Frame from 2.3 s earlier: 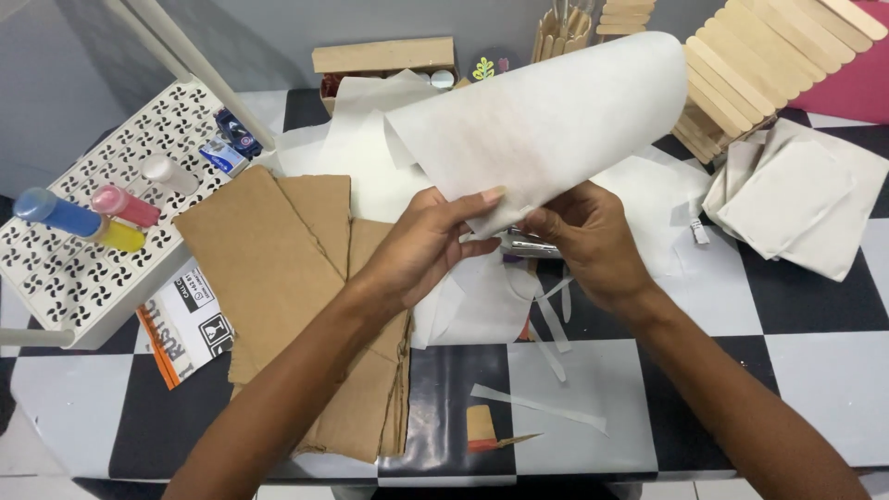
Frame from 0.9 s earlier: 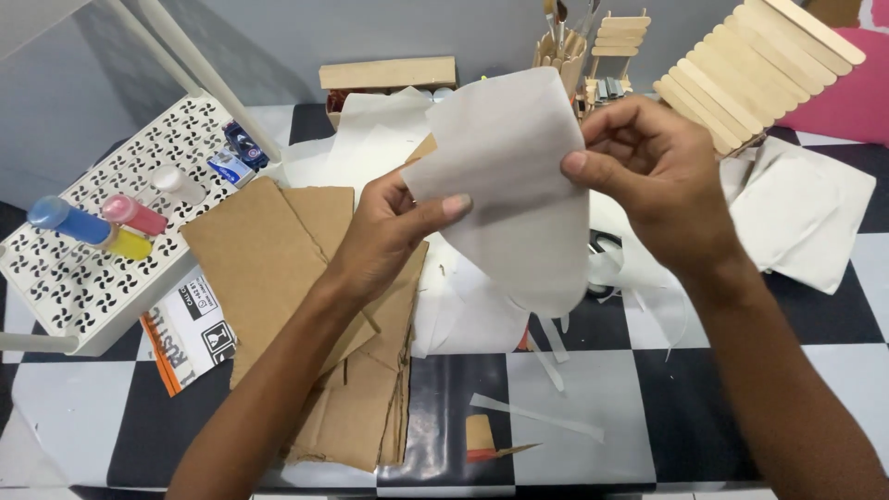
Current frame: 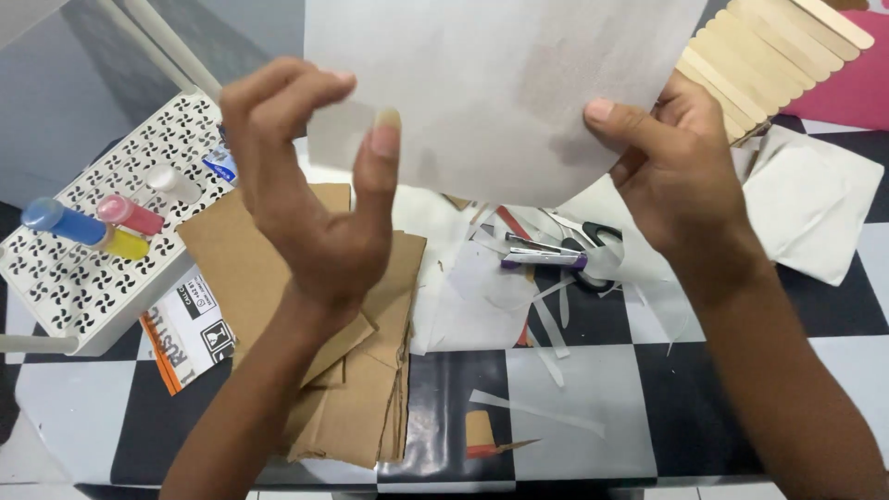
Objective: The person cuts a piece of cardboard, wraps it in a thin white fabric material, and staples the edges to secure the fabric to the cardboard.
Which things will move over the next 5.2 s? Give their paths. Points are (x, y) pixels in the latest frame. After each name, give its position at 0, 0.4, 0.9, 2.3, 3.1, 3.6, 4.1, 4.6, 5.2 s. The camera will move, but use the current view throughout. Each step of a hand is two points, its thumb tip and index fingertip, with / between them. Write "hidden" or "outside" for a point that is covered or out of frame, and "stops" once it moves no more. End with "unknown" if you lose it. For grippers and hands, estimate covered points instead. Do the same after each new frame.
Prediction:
white fabric sheet stapled to cardboard: (493, 90) (553, 93) (493, 104) (472, 79) (449, 94) (458, 85) (452, 86) (412, 101) (412, 109)
left hand: (372, 119)/(343, 85) (398, 132)/(399, 119) (445, 162)/(426, 127) (497, 181)/(494, 177) (494, 191)/(462, 167) (491, 178)/(486, 200) (490, 188)/(478, 182) (465, 176)/(459, 174) (481, 176)/(475, 175)
right hand: (593, 106)/(581, 51) (560, 144)/(547, 95) (538, 164)/(535, 114) (512, 179)/(516, 142) (527, 168)/(520, 136) (531, 171)/(517, 142) (527, 161)/(507, 144) (524, 150)/(521, 126) (485, 183)/(476, 175)

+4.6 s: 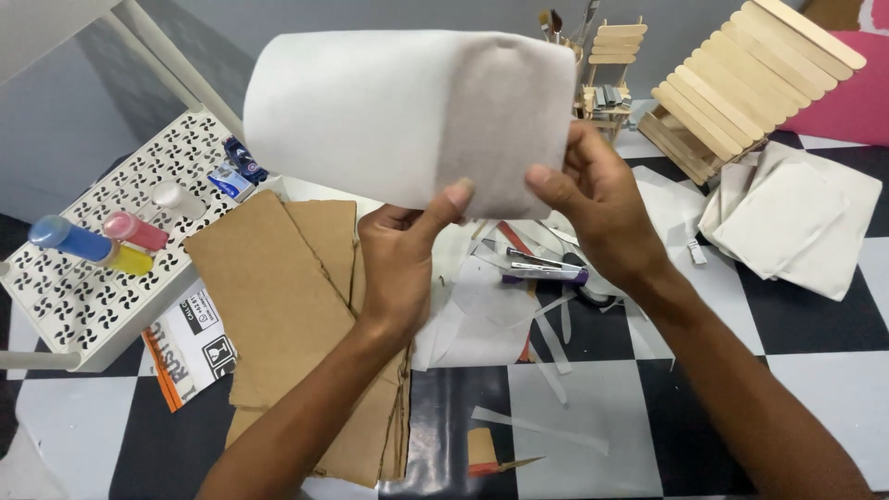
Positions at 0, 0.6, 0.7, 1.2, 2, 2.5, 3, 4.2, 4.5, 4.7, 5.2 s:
white fabric sheet stapled to cardboard: (414, 119) (414, 127) (419, 137) (410, 137) (480, 109) (490, 125) (467, 162) (472, 174) (473, 178) (466, 174) (482, 174)
black-handled scissors: (579, 258) (579, 258) (579, 258) (579, 258) (579, 258) (579, 258) hidden (577, 251) (579, 255) (586, 253) (613, 262)
left hand: (466, 192)/(460, 189) (482, 192)/(476, 191) (482, 199)/(473, 192) (471, 199)/(443, 175) (387, 180)/(438, 175) (439, 177)/(423, 155) (439, 186)/(422, 181) (415, 194)/(364, 134) (426, 212)/(422, 186) (426, 238)/(409, 181) (476, 249)/(478, 202)
right hand: (524, 167)/(522, 144) (486, 199)/(477, 190) (489, 200)/(483, 194) (489, 198)/(490, 183) (566, 135)/(544, 124) (572, 145)/(570, 132) (537, 188)/(543, 191) (588, 255)/(583, 245) (591, 275)/(586, 243) (598, 270)/(593, 239) (623, 276)/(621, 257)

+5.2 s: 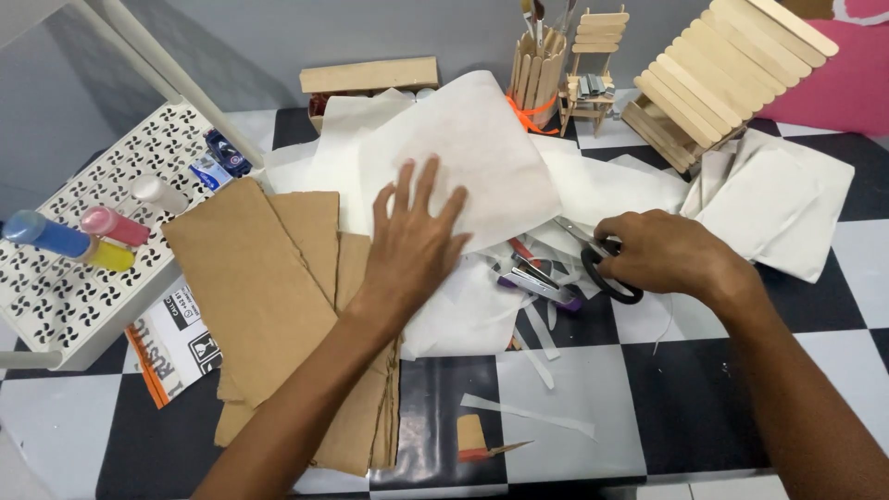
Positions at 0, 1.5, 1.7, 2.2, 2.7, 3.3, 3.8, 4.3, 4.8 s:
white fabric sheet stapled to cardboard: (465, 164) (473, 110) (495, 132) (537, 134) (548, 116) (503, 133) (481, 136) (431, 122) (440, 123)
black-handled scissors: (594, 247) (626, 264) (616, 238) (629, 162) (658, 107) (623, 106) (591, 154) (559, 283) (540, 261)
left hand: (462, 239)/(462, 192) (474, 172)/(445, 146) (458, 179)/(470, 168) (498, 223)/(513, 206) (465, 178)/(439, 168) (486, 190)/(476, 168) (468, 187)/(460, 170) (432, 166)/(429, 140) (443, 174)/(441, 148)
right hand: (606, 262)/(604, 244) (633, 327)/(601, 281) (618, 263)/(573, 240) (559, 195)/(583, 159) (609, 168)/(611, 133) (581, 154)/(574, 122) (571, 154)/(557, 146) (576, 362)/(550, 309) (559, 337)/(541, 287)

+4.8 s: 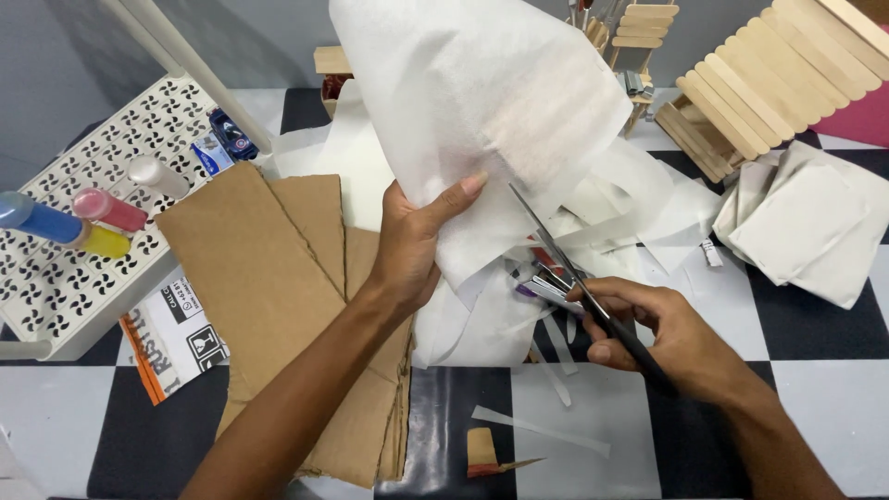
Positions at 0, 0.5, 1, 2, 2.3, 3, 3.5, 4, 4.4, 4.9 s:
white fabric sheet stapled to cardboard: (479, 122) (462, 116) (466, 116) (466, 119) (467, 118) (478, 123) (488, 130) (496, 133) (502, 133) (500, 139)
black-handled scissors: (575, 278) (572, 263) (560, 269) (562, 269) (560, 269) (563, 265) (563, 264) (561, 261) (556, 259) (554, 255)
left hand: (481, 180)/(477, 148) (463, 170)/(460, 134) (463, 171)/(456, 137) (466, 173)/(460, 138) (466, 174)/(460, 135) (472, 180)/(462, 149) (485, 187)/(474, 159) (496, 191)/(484, 161) (498, 194)/(489, 167) (500, 197)/(493, 169)
right hand: (586, 355)/(567, 300) (576, 332)/(556, 268) (571, 333)/(555, 280) (571, 329)/(554, 273) (572, 330)/(555, 276) (565, 327)/(551, 262) (559, 329)/(547, 267) (557, 330)/(547, 276) (553, 324)/(545, 274) (548, 320)/(543, 268)

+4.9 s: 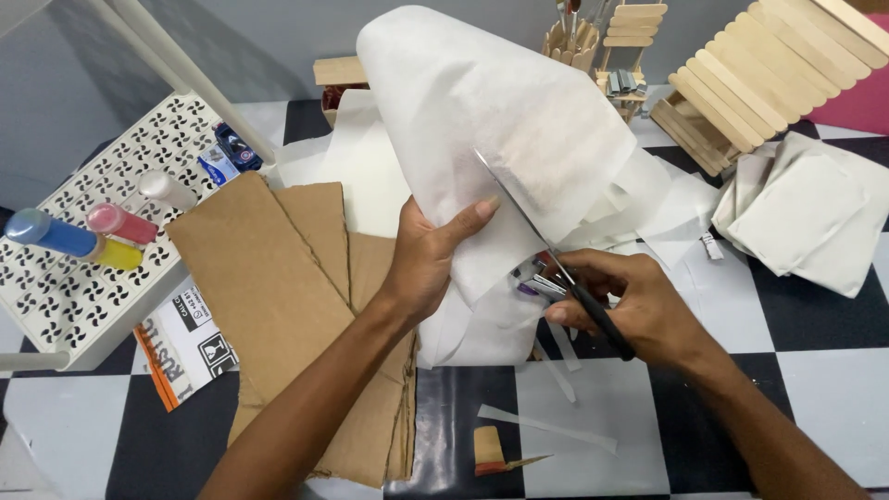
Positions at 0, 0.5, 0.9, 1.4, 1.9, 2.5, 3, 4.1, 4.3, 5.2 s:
white fabric sheet stapled to cardboard: (493, 142) (473, 160) (481, 159) (485, 159) (490, 160) (480, 173) (479, 174) (428, 164) (428, 164) (439, 149)
black-handled scissors: (551, 253) (554, 251) (560, 251) (564, 250) (570, 249) (574, 250) (572, 250) (660, 300) (636, 279) (611, 288)
left hand: (495, 198)/(488, 172) (503, 204)/(495, 174) (504, 207)/(496, 179) (508, 212)/(506, 179) (512, 221)/(511, 181) (523, 229)/(526, 186) (510, 237)/(513, 192) (455, 174)/(428, 158) (449, 180)/(417, 164) (425, 171)/(390, 150)
right hand: (547, 317)/(541, 266) (549, 316)/(541, 272) (555, 318)/(545, 271) (559, 321)/(550, 271) (560, 315)/(551, 268) (565, 318)/(554, 270) (563, 318)/(550, 264) (697, 338)/(665, 290) (655, 322)/(642, 275) (522, 166)/(505, 131)

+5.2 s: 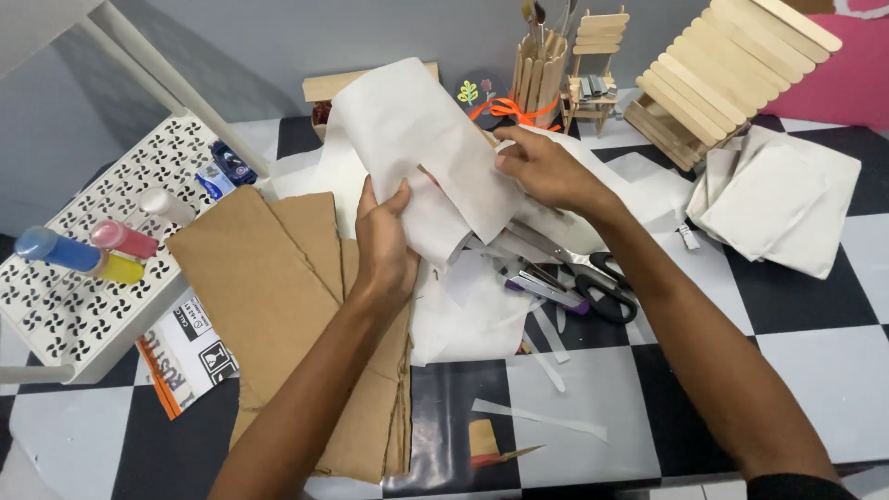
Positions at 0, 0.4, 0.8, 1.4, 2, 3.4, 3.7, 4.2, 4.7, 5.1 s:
white fabric sheet stapled to cardboard: (424, 156) (414, 150) (430, 132) (461, 106) (506, 133) (533, 192) (474, 127) (443, 111) (418, 108) (430, 108)
black-handled scissors: (572, 264) (572, 264) (572, 264) (572, 264) (572, 264) (572, 264) (572, 264) (562, 255) (608, 233) (538, 243)
left hand: (409, 176)/(378, 158) (388, 166)/(377, 143) (343, 135)/(381, 114) (459, 182)/(443, 152) (465, 186)/(466, 160) (490, 230)/(495, 207) (452, 185)/(448, 165) (434, 169)/(418, 150) (409, 161)/(403, 141) (417, 165)/(397, 144)
right hand: (503, 168)/(486, 137) (490, 169)/(481, 127) (515, 160)/(508, 119) (480, 185)/(505, 144) (514, 171)/(521, 145) (497, 136)/(511, 134) (576, 224)/(576, 216) (604, 293)/(589, 248) (675, 278)/(629, 232) (556, 298)/(542, 239)

